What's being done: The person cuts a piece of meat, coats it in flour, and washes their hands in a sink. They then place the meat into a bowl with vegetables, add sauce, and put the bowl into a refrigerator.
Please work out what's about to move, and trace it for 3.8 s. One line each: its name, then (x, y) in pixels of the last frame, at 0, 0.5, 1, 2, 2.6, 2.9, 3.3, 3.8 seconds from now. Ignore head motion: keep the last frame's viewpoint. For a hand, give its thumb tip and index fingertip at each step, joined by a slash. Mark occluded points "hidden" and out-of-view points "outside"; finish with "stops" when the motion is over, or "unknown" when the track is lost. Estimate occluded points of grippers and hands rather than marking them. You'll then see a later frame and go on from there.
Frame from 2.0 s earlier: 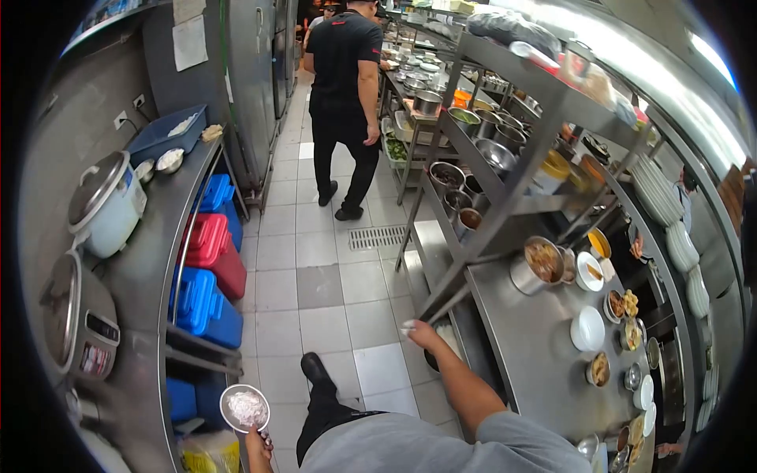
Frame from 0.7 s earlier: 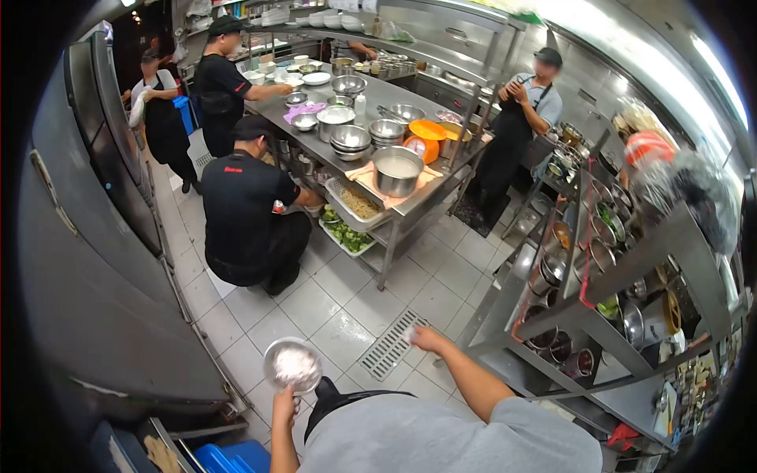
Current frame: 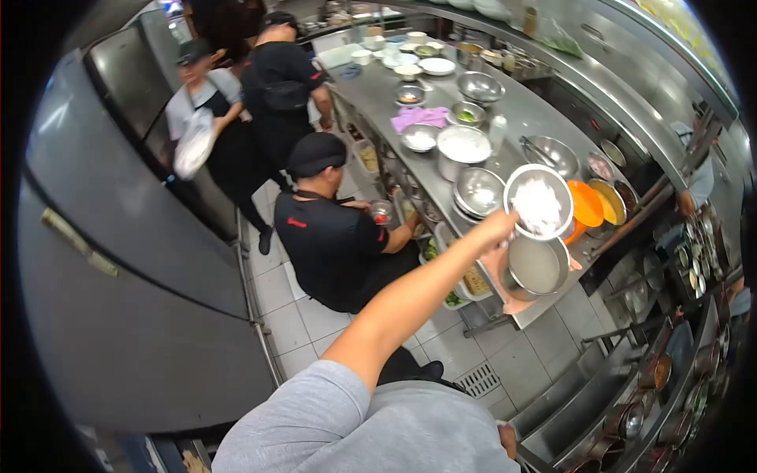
small steel bowl of floured meat: (538, 202) (546, 107) hidden hidden hidden hidden hidden hidden
left hand: (519, 214)/(519, 229) (538, 115)/(536, 121) (540, 136)/(540, 143) outside unknown
right hand: (497, 427)/(495, 425) (493, 437)/(493, 434) (424, 461)/(418, 465) outside outside outside unknown

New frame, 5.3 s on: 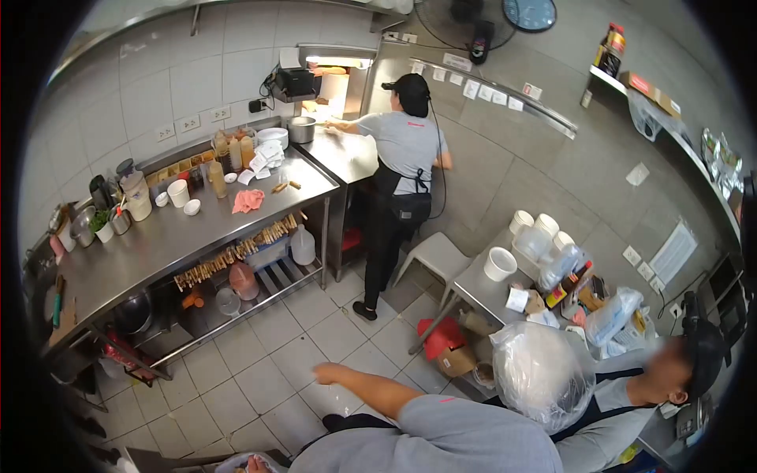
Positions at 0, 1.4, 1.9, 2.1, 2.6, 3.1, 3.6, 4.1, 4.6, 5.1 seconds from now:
left hand: (253, 458)/(257, 459) (42, 297)/(44, 307) (46, 305)/(47, 305) (48, 310)/(49, 310) (58, 314)/(60, 317) (56, 299)/(58, 301) (37, 255)/(39, 257) unknown
right hand: (319, 382)/(320, 378) (72, 246)/(70, 247) (44, 291)/(44, 290) (50, 303)/(51, 303) (48, 301)/(50, 302) (45, 298)/(47, 297) unknown

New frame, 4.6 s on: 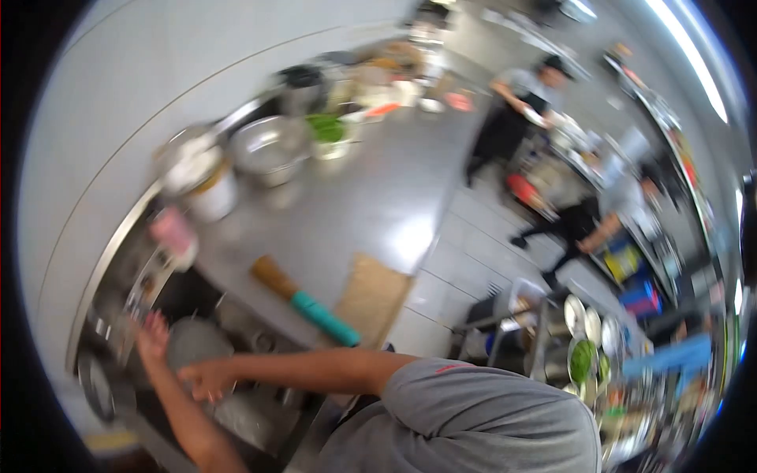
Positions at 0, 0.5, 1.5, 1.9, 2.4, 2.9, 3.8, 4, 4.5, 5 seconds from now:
blue wiping cloth: hidden (624, 336) (624, 336) (624, 336) (624, 336) (627, 335) (629, 371) (637, 351) (625, 329) (632, 344)

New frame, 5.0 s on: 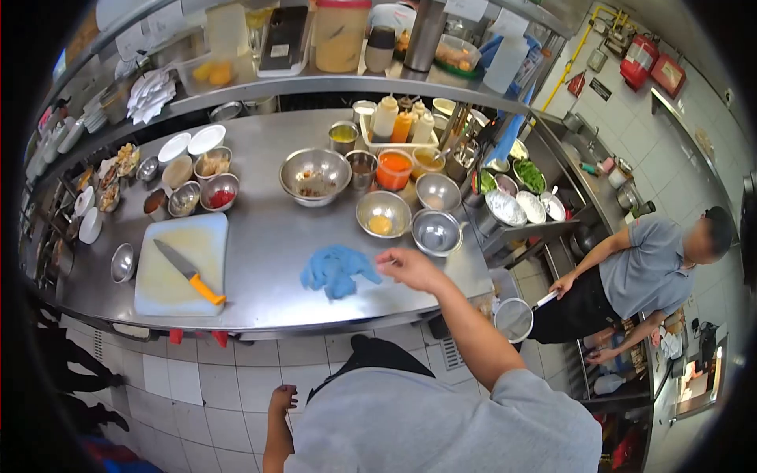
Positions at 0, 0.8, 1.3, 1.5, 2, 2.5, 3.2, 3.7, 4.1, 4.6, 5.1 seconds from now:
small steel mixing bowl: (435, 232) (439, 232) (463, 200) (452, 206) (335, 272) (314, 266) (383, 284) (377, 285) (421, 250) (474, 218) (469, 224)
white food slices: hidden hidden hidden hidden hidden hidden hidden hidden (523, 155) (481, 213) (480, 230)
left hand: (294, 386)/(295, 389) (309, 286)/(311, 292) (336, 281)/(339, 272) (335, 283)/(337, 272) (320, 263)/(321, 261) (319, 256)/(320, 253) (382, 288)/(372, 282) (379, 286)/(370, 281) (434, 244)/(422, 234) (475, 215)/(463, 204) (470, 221)/(458, 209)
right hand: (384, 265)/(383, 254) (461, 223)/(465, 223) (484, 213)/(486, 211) (473, 222)/(478, 222) (413, 245)/(413, 246) (513, 163)/(515, 158) (478, 160)/(480, 159) (484, 158)/(481, 160) (518, 157)/(514, 152) (510, 188)/(502, 177) (476, 219)/(471, 210)

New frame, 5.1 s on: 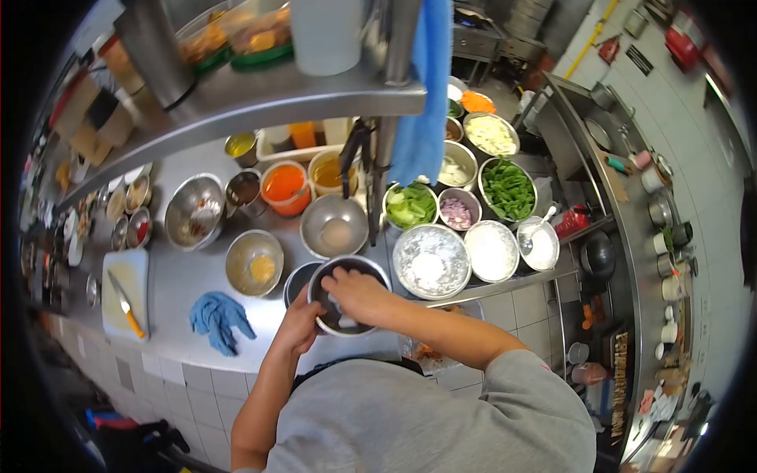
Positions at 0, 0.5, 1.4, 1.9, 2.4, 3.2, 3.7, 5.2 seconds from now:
small steel mixing bowl: (349, 296) (348, 293) (251, 357) (260, 335) (268, 331) (273, 337) (291, 328) (294, 360)
white food slices: (348, 319) (350, 297) (257, 356) (266, 335) (275, 329) (279, 336) (295, 328) (297, 361)
handful of brown food pieces: hidden hidden (448, 132) (440, 133) (433, 134) (459, 120) (479, 138) (286, 369)
left hand: (323, 310)/(323, 278) (318, 307)/(320, 278) (245, 374)/(241, 358) (256, 347)/(253, 334) (262, 345)/(256, 326) (263, 353)/(256, 331) (274, 344)/(270, 319) (276, 376)/(272, 346)
right hand: (342, 302)/(334, 287) (407, 248)/(393, 225) (460, 129)/(462, 124) (433, 138)/(433, 134) (433, 133)/(435, 135) (458, 106)/(454, 108) (484, 120)/(480, 124) (318, 322)/(320, 343)

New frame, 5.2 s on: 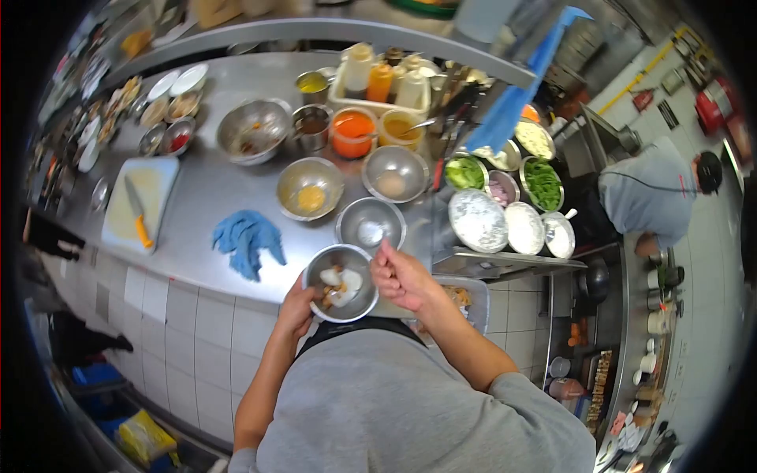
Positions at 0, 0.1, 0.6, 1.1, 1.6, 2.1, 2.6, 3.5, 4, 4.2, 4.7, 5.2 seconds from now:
blue wiping cloth: (247, 241) (247, 241) (247, 241) (247, 241) (238, 247) (244, 225) hidden hidden hidden hidden (162, 247) (162, 247)
small steel mixing bowl: (341, 283) (335, 277) (290, 296) (262, 321) (218, 387) (190, 405) (153, 401) (167, 413) (155, 393) (149, 384) (118, 360) (84, 330)
white food slices: (343, 285) (338, 278) (294, 297) (270, 321) (222, 388) (193, 406) (155, 401) (168, 411) (156, 392) (150, 382) (119, 359) (85, 330)
handful of brown food pieces: (330, 291) (327, 286) (290, 310) (268, 332) (223, 396) (197, 414) (162, 409) (176, 418) (162, 399) (155, 389) (122, 365) (86, 336)
left hand: (318, 297)/(318, 266) (315, 294)/(313, 264) (281, 321)/(267, 297) (256, 338)/(248, 327) (214, 401)/(208, 391) (192, 420)/(189, 414) (161, 415)/(160, 412) (176, 425)/(175, 426) (162, 405)/(160, 405) (155, 398)/(152, 396) (120, 374)/(119, 368) (83, 342)/(82, 334)
right hand: (397, 235)/(393, 255) (467, 198)/(461, 211) (549, 83)/(546, 81) (554, 127)/(549, 122) (236, 288)/(220, 257) (234, 253)/(229, 237) (127, 295)/(132, 291) (166, 319)/(169, 317) (179, 309)/(182, 305) (172, 310)/(174, 307) (155, 311)/(156, 308) (151, 301)/(155, 301)

